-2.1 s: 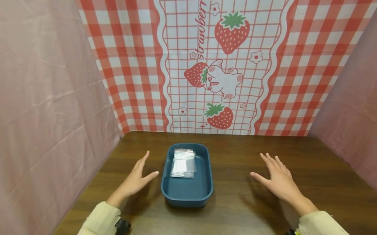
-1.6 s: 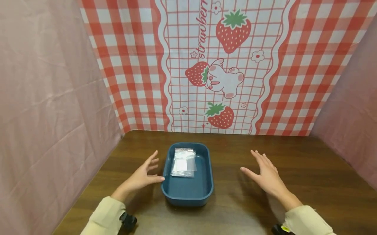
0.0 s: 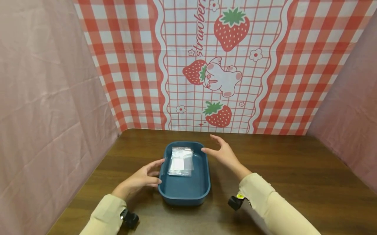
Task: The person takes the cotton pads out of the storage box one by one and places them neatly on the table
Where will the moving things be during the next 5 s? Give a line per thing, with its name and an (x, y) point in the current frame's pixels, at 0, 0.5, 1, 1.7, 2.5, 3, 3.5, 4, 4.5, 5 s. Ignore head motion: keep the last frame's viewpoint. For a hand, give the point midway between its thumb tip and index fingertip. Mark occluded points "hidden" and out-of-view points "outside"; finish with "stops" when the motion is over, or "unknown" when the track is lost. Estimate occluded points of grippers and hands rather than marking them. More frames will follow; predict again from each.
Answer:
cotton pad in clear zip bag: (182, 159) (182, 159) (182, 159) (180, 160) (181, 159) (182, 155) (187, 149) (193, 145) (210, 145) (221, 153)
right hand: (210, 141) (198, 136) (186, 139) (181, 161) (182, 162) (183, 157) (187, 151) (194, 147) (210, 147) (223, 155)

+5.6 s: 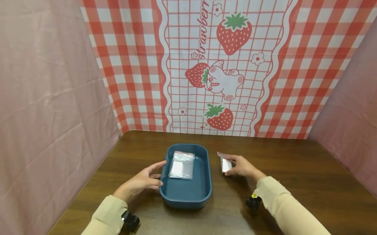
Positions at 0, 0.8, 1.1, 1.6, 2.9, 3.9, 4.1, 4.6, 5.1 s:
right hand: (227, 166) (227, 167) (226, 159) (218, 150) (187, 145) (179, 163) (179, 167) (180, 165) (178, 158)

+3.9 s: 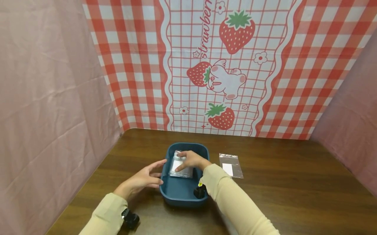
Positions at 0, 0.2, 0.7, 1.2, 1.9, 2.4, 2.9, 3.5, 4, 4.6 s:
cotton pad in clear zip bag: (181, 164) (181, 164) (181, 163) (181, 159) (185, 154) (197, 154) (216, 157) (233, 162) (247, 164) (253, 169)
right hand: (180, 162) (180, 166) (180, 164) (179, 157) (184, 153) (196, 154) (215, 156) (232, 162) (248, 165) (253, 170)

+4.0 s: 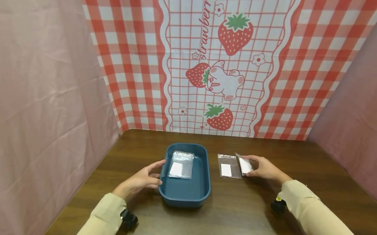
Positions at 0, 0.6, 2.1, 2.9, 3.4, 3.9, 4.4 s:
cotton pad in clear zip bag: (246, 164) (251, 169) (254, 168) stops
right hand: (246, 165) (251, 170) (245, 159) (227, 154) (216, 150) (205, 145) (194, 140)

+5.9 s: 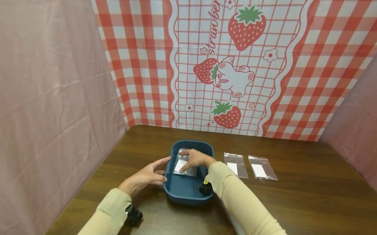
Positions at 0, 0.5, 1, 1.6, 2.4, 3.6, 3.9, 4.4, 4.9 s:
cotton pad in clear zip bag: (186, 163) (185, 163) (185, 160) (188, 153) (207, 156) (267, 168) (279, 170) (289, 171) (288, 172)
right hand: (183, 162) (185, 166) (185, 160) (188, 153) (207, 156) (265, 169) (276, 171) (287, 172) (287, 173)

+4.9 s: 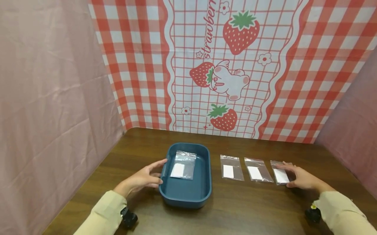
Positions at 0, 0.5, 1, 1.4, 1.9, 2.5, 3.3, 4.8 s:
right hand: (282, 175) (281, 174) (278, 172) (267, 170) (247, 164) (228, 157) (209, 146) (182, 151)

